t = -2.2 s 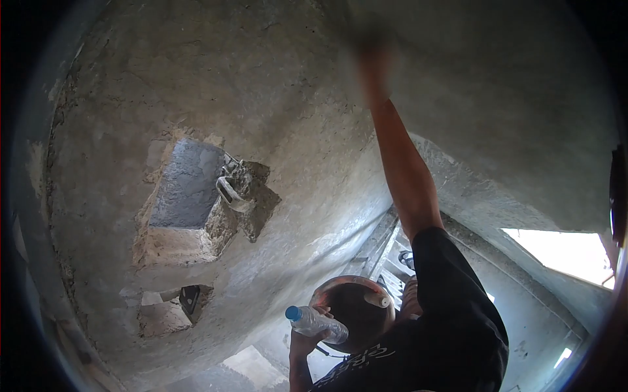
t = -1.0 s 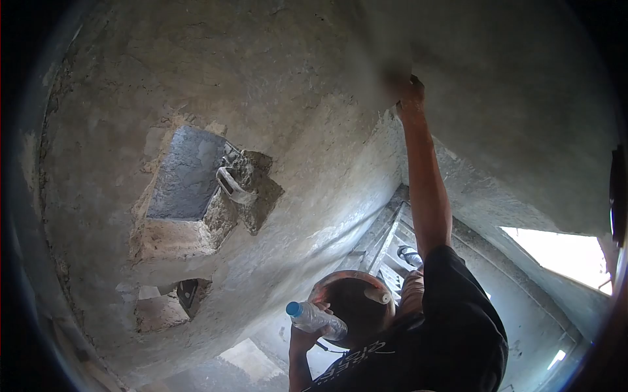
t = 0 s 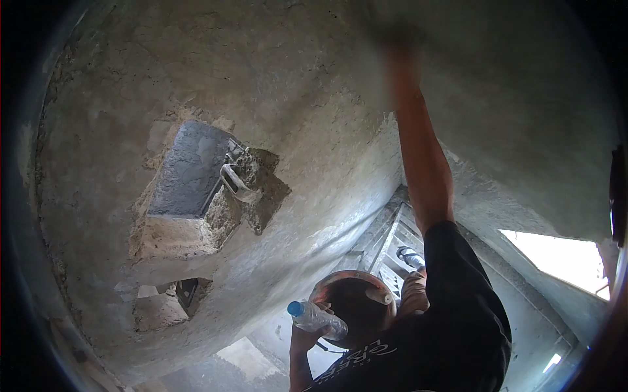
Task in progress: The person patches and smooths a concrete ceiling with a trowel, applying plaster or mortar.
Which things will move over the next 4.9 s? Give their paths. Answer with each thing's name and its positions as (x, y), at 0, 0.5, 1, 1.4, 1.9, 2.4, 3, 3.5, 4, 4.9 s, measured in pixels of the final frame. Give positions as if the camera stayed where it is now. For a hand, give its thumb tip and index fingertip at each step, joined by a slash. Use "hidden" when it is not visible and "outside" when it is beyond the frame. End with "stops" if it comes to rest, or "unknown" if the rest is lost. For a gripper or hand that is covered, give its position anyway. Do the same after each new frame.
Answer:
small gray plastering sponge: (396, 37) (405, 51) (413, 47) (393, 46) (397, 46) (399, 58) (397, 58) (396, 98) (402, 114) (402, 21)
right hand: (381, 42)/(383, 40) (398, 50)/(398, 47) (410, 50)/(413, 43) (382, 58)/(383, 48) (387, 55)/(389, 45) (394, 64)/(396, 53) (391, 70)/(392, 59) (391, 94)/(396, 88) (404, 106)/(399, 102) (389, 32)/(397, 22)

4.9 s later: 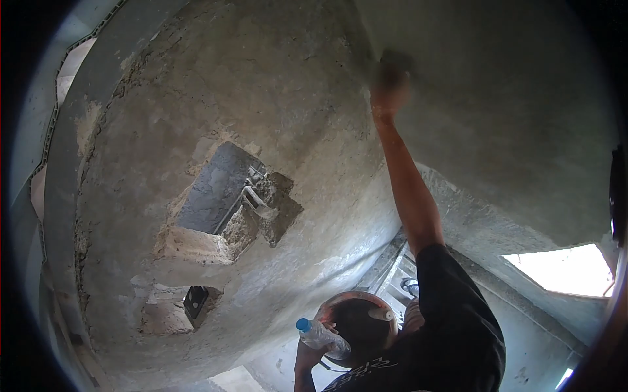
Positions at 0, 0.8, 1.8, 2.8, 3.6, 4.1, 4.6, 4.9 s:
small gray plastering sponge: (394, 67) (374, 56) (367, 58) (372, 50) (363, 72) (357, 54) (368, 71) (358, 55)
right hand: (384, 76)/(390, 67) (368, 74)/(367, 64) (368, 72)/(366, 52) (369, 64)/(371, 45) (366, 86)/(370, 64) (349, 71)/(352, 46) (366, 84)/(372, 68) (346, 62)/(351, 43)

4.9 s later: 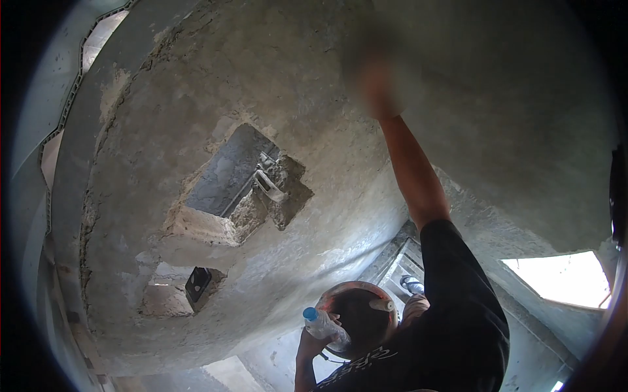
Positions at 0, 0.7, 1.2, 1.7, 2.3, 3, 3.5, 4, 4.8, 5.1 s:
small gray plastering sponge: (374, 51) (405, 58) (395, 57) (400, 69) (407, 72) (399, 51) (374, 42) (373, 67) (379, 46) (386, 55)
right hand: (363, 57)/(368, 40) (400, 54)/(397, 48) (392, 57)/(386, 55) (390, 63)/(391, 62) (397, 70)/(394, 63) (385, 52)/(389, 47) (362, 60)/(384, 39) (366, 82)/(377, 63) (369, 63)/(375, 52) (375, 60)/(381, 47)

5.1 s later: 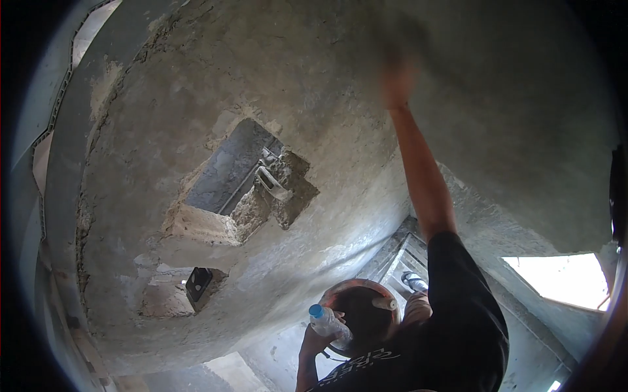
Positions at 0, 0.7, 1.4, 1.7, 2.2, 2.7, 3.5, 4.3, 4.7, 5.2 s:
clear plastic water bottle with blue cap: (329, 324) (330, 325) (331, 325) (333, 324) (333, 314) (336, 319) (357, 303) (356, 310) (291, 331) (294, 357)
small gray plastering sponge: (395, 49) (394, 52) (403, 56) (379, 114) (391, 254) (399, 267) (401, 270) (383, 289) (369, 307) (364, 307)
left hand: (343, 334)/(336, 315) (344, 334)/(338, 316) (345, 335)/(340, 318) (346, 334)/(342, 315) (347, 322)/(339, 305) (351, 324)/(342, 314) (371, 314)/(358, 297) (355, 322)/(344, 304) (311, 338)/(300, 329) (310, 352)/(295, 348)
right hand: (385, 54)/(391, 41) (385, 61)/(383, 48) (395, 58)/(400, 47) (372, 116)/(374, 105) (396, 252)/(392, 250) (403, 262)/(397, 260) (409, 269)/(401, 262) (386, 298)/(383, 286) (370, 304)/(369, 297) (364, 313)/(360, 306)

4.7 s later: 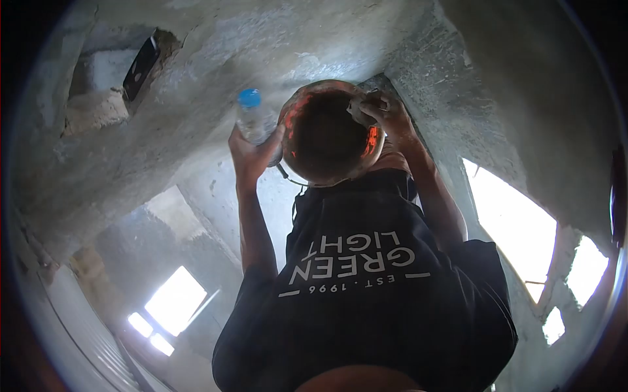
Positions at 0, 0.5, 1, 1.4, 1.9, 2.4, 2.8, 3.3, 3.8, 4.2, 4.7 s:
clear plastic water bottle with blue cap: (255, 120) (245, 170) (256, 174) (290, 180) (286, 179) (286, 195) (286, 183) (260, 163) (263, 155) (267, 154) hidden
small gray plastering sponge: (361, 111) (339, 122) (328, 120) (331, 113) (346, 105) (345, 107) (344, 108) (333, 122) (333, 128) (337, 130) (341, 133)
left hand: (282, 131)/(268, 118) (267, 163)/(248, 157) (269, 163)/(248, 164) (304, 182)/(291, 162) (298, 184)/(287, 161) (295, 191)/(291, 176) (293, 185)/(288, 166) (270, 152)/(248, 155) (274, 146)/(252, 151) (279, 147)/(255, 151) unknown
right hand: (364, 106)/(363, 99) (338, 129)/(335, 120) (323, 124)/(321, 116) (333, 111)/(334, 101) (345, 102)/(348, 94) (344, 103)/(345, 97) (342, 105)/(343, 98) (331, 125)/(327, 123) (338, 135)/(334, 135) (341, 143)/(340, 144) (345, 155)/(344, 151)

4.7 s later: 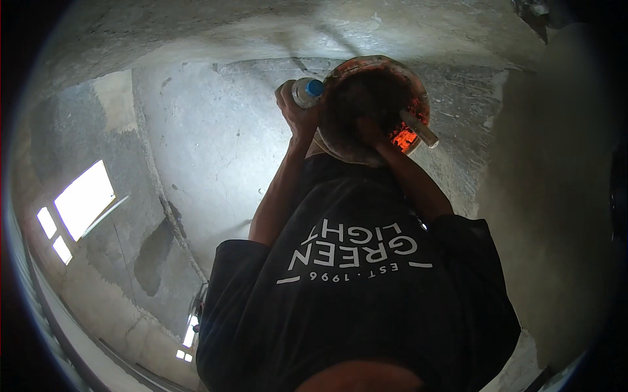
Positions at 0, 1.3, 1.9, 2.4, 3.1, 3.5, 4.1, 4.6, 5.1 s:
clear plastic water bottle with blue cap: hidden (301, 95) (308, 59) (339, 53) (352, 47) (351, 45) (350, 45) (349, 44) (356, 41)
small gray plastering sponge: (363, 110) (360, 117) (464, 110) hidden hidden hidden hidden hidden hidden
right hand: (354, 131)/(355, 126) (360, 116)/(360, 109) (477, 119)/(470, 99) unknown

